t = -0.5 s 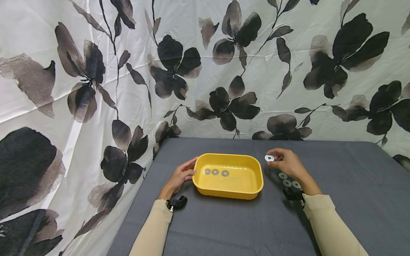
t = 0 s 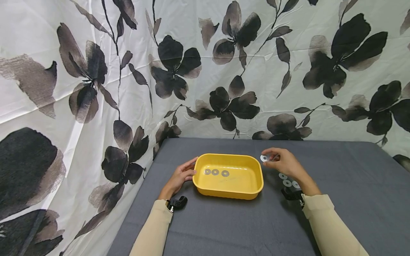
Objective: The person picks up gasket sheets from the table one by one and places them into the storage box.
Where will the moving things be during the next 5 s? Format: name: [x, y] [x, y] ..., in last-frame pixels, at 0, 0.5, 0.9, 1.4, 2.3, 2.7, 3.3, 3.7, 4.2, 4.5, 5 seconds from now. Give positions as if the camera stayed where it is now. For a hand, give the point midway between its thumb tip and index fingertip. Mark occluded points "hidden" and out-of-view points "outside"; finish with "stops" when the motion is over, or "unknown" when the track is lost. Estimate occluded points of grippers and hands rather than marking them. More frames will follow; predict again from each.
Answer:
silver ring gasket: [265, 158] [254, 161] [249, 163] [244, 164] [235, 166] [232, 170] [232, 170] [232, 175] stops
right hand: [268, 160] [258, 163] [253, 165] [248, 166] [239, 168] [237, 171] [236, 172] [238, 169] [268, 155] [288, 164] [311, 181]

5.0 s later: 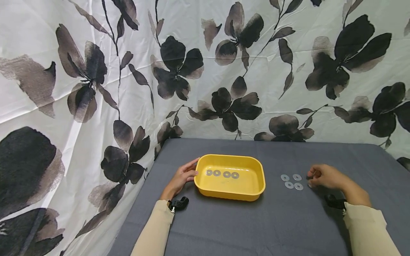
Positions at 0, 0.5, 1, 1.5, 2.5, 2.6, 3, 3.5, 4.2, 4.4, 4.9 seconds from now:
silver ring gasket: [313, 185] [312, 184] [312, 184] [308, 176] [294, 169] [293, 169] [287, 171] [276, 169] [264, 168] [258, 168] [237, 171]
right hand: [314, 181] [318, 185] [316, 186] [310, 180] [298, 171] [297, 171] [292, 173] [280, 171] [268, 171] [262, 171] [240, 174]

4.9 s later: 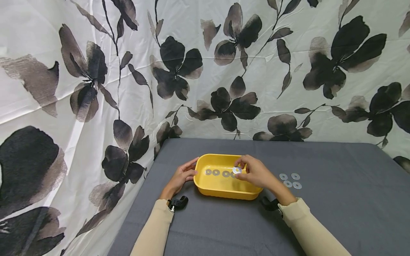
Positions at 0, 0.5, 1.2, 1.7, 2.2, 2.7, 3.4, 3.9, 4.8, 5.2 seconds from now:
silver ring gasket: [236, 170] [221, 171] [212, 171] [209, 171] [206, 173] [206, 173] [207, 177] stops
right hand: [240, 173] [224, 174] [215, 175] [211, 172] [209, 174] [209, 175] [216, 166] [246, 164] [297, 172] [301, 176]

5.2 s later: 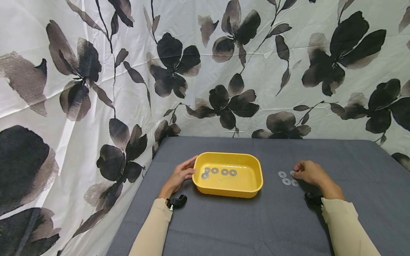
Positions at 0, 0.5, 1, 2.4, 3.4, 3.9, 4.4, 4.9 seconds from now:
silver ring gasket: [294, 174] [295, 172] [294, 168] [283, 159] [266, 160] [256, 163] [246, 166] [236, 166]
right hand: [300, 174] [301, 173] [297, 170] [287, 161] [269, 162] [260, 166] [250, 169] [240, 169]

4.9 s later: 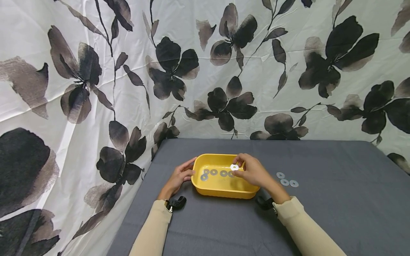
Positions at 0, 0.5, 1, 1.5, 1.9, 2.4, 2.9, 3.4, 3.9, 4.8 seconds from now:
silver ring gasket: [234, 167] [225, 167] [219, 168] [215, 170] [213, 171] [214, 173] [214, 174] stops
right hand: [238, 170] [228, 171] [222, 170] [218, 171] [217, 173] [218, 176] [218, 177] [222, 168] [247, 163] [287, 174]

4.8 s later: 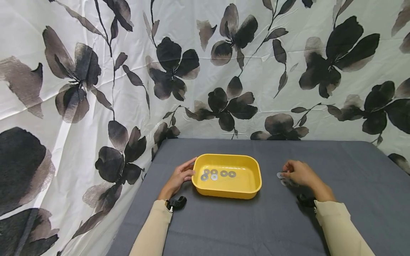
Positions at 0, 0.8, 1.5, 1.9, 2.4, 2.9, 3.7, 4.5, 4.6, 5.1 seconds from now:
silver ring gasket: [284, 182] [284, 180] [281, 175] [278, 168] [275, 166] [272, 165] [266, 163] [253, 166] [252, 167] [243, 168]
right hand: [288, 174] [290, 183] [283, 176] [282, 170] [279, 168] [276, 167] [271, 166] [258, 169] [256, 170] [247, 171]

